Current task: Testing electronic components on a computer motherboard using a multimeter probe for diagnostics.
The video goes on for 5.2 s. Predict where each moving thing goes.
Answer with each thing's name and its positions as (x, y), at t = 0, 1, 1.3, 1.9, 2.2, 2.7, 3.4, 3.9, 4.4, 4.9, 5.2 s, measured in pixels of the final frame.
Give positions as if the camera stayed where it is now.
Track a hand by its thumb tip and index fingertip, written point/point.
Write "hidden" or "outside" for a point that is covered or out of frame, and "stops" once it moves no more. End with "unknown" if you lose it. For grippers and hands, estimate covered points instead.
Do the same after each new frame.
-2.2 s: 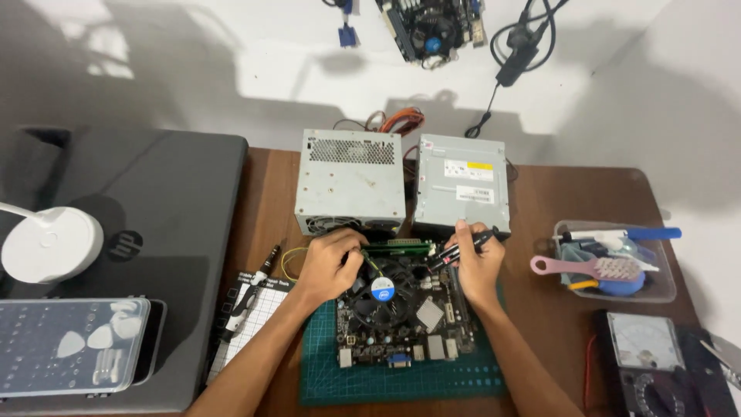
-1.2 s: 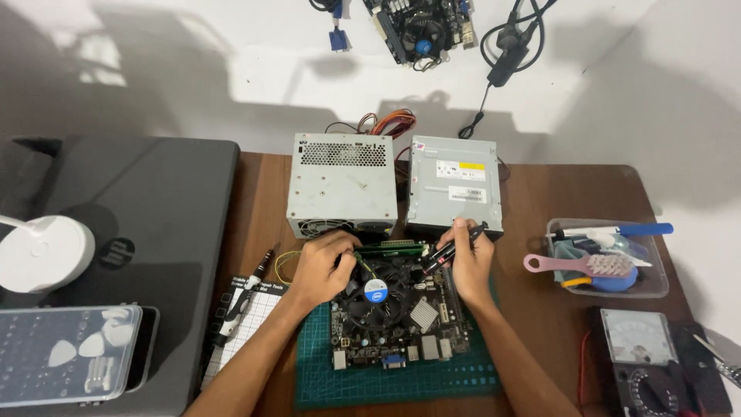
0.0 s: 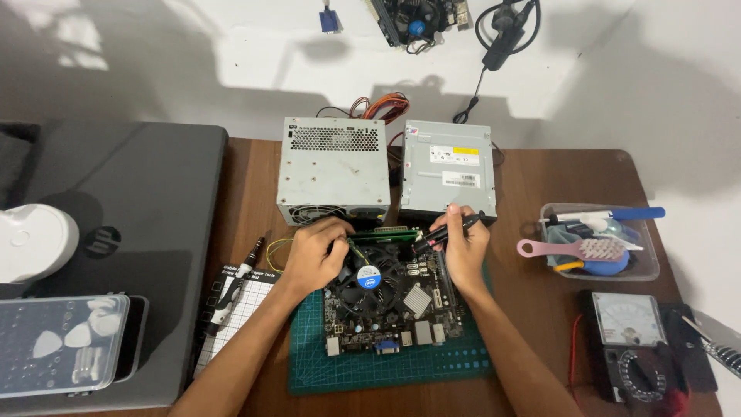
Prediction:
black pen-shaped tool with red button: (448, 231) (451, 232) (451, 232) (451, 232) (451, 231) (449, 238) (444, 243) (444, 242) (452, 233) (461, 235) (465, 236)
right hand: (456, 205)/(441, 228) (458, 205)/(442, 228) (462, 205)/(443, 227) (460, 206)/(444, 228) (463, 206)/(445, 225) (460, 206)/(445, 230) (447, 209)/(438, 237) (444, 210)/(437, 239) (456, 207)/(443, 233) (471, 208)/(454, 233) (483, 207)/(463, 228)

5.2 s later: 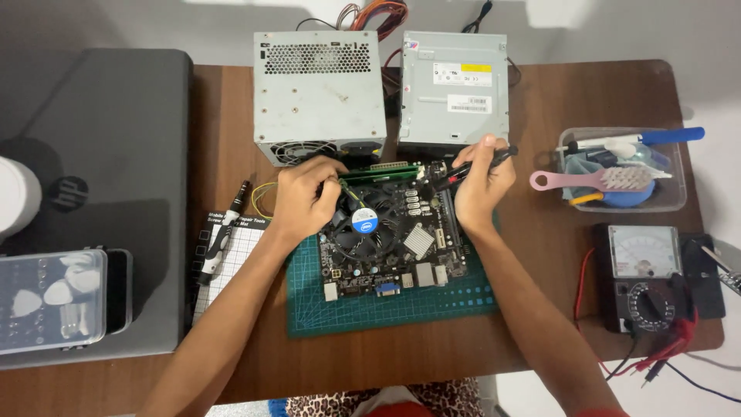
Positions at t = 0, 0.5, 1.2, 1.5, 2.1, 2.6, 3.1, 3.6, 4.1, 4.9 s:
black pen-shaped tool with red button: (472, 169) (465, 178) (450, 189) (447, 189) (455, 187) (454, 185) (455, 189) (462, 189) (462, 180) (445, 187)
right hand: (494, 134)/(470, 160) (463, 145)/(449, 182) (434, 155)/(437, 192) (423, 163)/(431, 197) (448, 155)/(443, 191) (435, 164)/(450, 197) (442, 162)/(445, 192) (454, 161)/(448, 193) (460, 156)/(447, 178) (436, 157)/(430, 183)

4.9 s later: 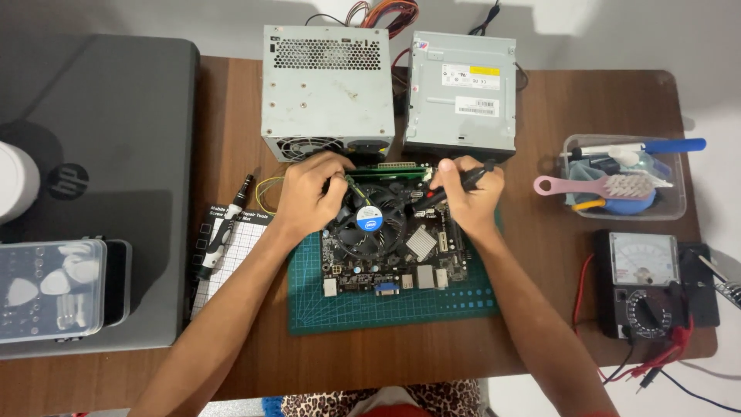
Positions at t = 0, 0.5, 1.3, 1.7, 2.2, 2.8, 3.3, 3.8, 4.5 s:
black pen-shaped tool with red button: (450, 189) (445, 190) (438, 197) (455, 192) (459, 196) (465, 187) (476, 179) (467, 182) (475, 174)
right hand: (443, 159)/(435, 185) (424, 168)/(428, 189) (414, 181)/(421, 203) (443, 159)/(444, 197) (437, 168)/(448, 205) (452, 153)/(452, 195) (470, 147)/(464, 180) (454, 155)/(444, 179) (475, 146)/(460, 175)

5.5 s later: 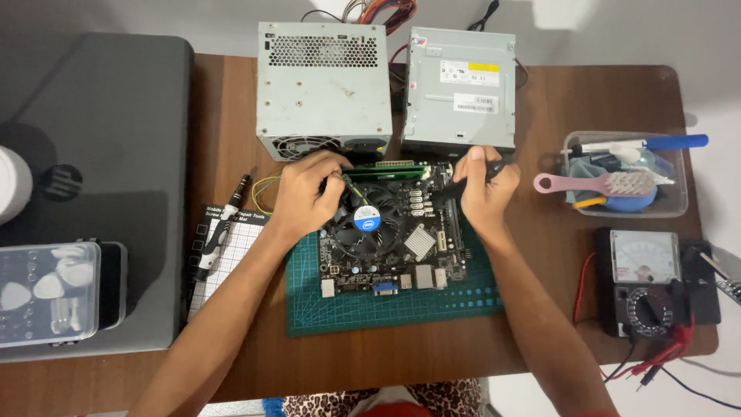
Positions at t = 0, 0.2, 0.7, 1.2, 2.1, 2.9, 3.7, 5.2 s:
black pen-shaped tool with red button: (469, 182) (466, 186) (473, 176) (470, 182) (482, 174) (473, 181) stops
right hand: (477, 145)/(461, 180) (453, 155)/(452, 194) (474, 146)/(456, 177) (475, 149)/(457, 182) (495, 144)/(468, 173) (491, 149)/(462, 181) (487, 146)/(461, 180) (492, 149)/(470, 166)

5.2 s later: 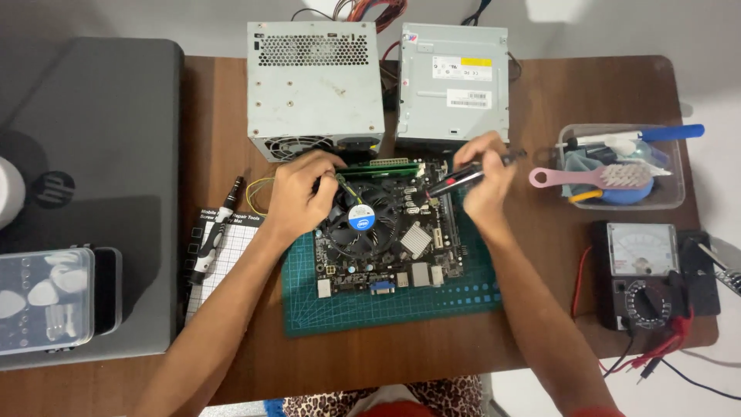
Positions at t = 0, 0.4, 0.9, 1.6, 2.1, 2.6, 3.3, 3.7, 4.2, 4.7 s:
black pen-shaped tool with red button: (470, 174) (456, 166) (442, 161) (463, 164) (463, 163) (466, 163) (455, 163) (448, 159) (459, 162) (460, 163)
right hand: (487, 146)/(465, 164) (453, 134)/(453, 157) (434, 168)/(431, 152) (443, 164)/(449, 167) (443, 159)/(449, 169) (448, 153)/(452, 165) (438, 157)/(442, 150) (432, 163)/(439, 150) (437, 164)/(447, 164) (437, 161)/(446, 168)

